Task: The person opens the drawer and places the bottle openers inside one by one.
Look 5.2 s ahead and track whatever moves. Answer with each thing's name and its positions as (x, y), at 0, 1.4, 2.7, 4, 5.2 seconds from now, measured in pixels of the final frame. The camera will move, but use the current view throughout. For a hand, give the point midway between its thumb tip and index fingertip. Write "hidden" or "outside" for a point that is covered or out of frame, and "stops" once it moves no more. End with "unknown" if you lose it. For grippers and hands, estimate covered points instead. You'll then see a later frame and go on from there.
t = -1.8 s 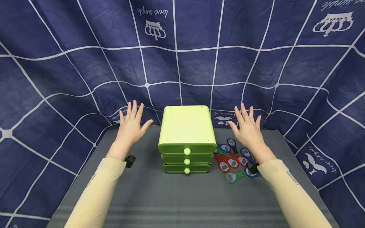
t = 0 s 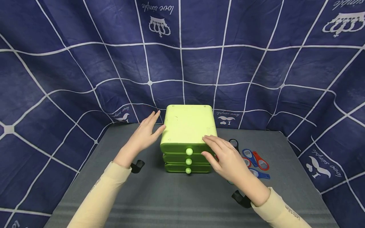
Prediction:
green top drawer with round knob: (189, 149) (189, 149) (190, 161) (189, 164) (189, 164)
right hand: (200, 147) (185, 155) (187, 175) (188, 191) (234, 179)

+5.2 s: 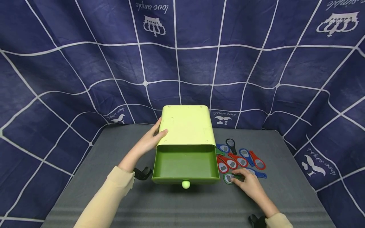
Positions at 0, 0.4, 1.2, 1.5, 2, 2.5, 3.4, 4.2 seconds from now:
green bottle opener: (232, 178) (232, 178) (234, 183) (237, 183) (235, 152) (202, 151) (184, 169) (185, 172)
right hand: (231, 179) (229, 179) (232, 184) (235, 181) (236, 149) (201, 148) (181, 167) (196, 156)

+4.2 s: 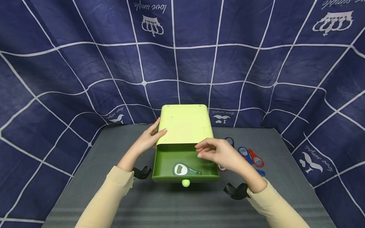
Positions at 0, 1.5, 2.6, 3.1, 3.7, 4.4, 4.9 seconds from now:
blue bottle opener: (258, 172) (251, 171) (254, 174) (239, 158) (207, 144) (189, 157) (189, 163)
right hand: (195, 155) (249, 171) (253, 174) (238, 156) (205, 142) (184, 158) (184, 162)

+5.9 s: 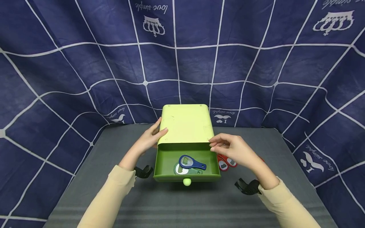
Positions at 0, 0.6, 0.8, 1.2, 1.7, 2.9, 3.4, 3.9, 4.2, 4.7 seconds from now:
red bottle opener: (230, 161) (230, 161) (230, 161) (230, 161) (229, 160) (235, 166) (237, 148) (219, 141) (205, 146) (191, 160)
right hand: (209, 148) (229, 143) (229, 148) (228, 157) (227, 162) (237, 165) (241, 146) (223, 138) (208, 143) (191, 158)

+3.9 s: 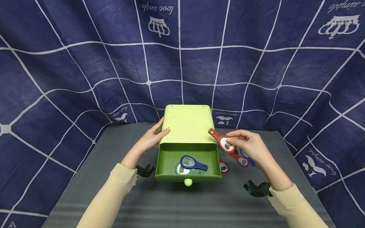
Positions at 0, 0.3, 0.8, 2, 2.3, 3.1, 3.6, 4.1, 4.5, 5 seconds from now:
green top drawer with round knob: (188, 163) (188, 163) (188, 163) (188, 163) (188, 163) (188, 163) (189, 164) (188, 162) (189, 157) (188, 149)
red bottle opener: (223, 142) (209, 147) (195, 160) (194, 159) (194, 159) (194, 159) (194, 159) (194, 159) (194, 159) hidden
right hand: (226, 139) (210, 144) (193, 158) (192, 159) (192, 164) (179, 203) (182, 188) (182, 182) (183, 167) (183, 155)

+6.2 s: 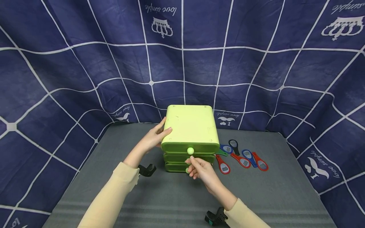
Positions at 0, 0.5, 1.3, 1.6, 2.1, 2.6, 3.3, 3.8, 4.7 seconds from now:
green middle drawer with round knob: (186, 158) (189, 159) (189, 160) (189, 163) (188, 171) stops
right hand: (185, 162) (185, 169) (185, 165) (185, 170) (183, 187) (184, 192) (188, 203) (215, 193) (223, 166)

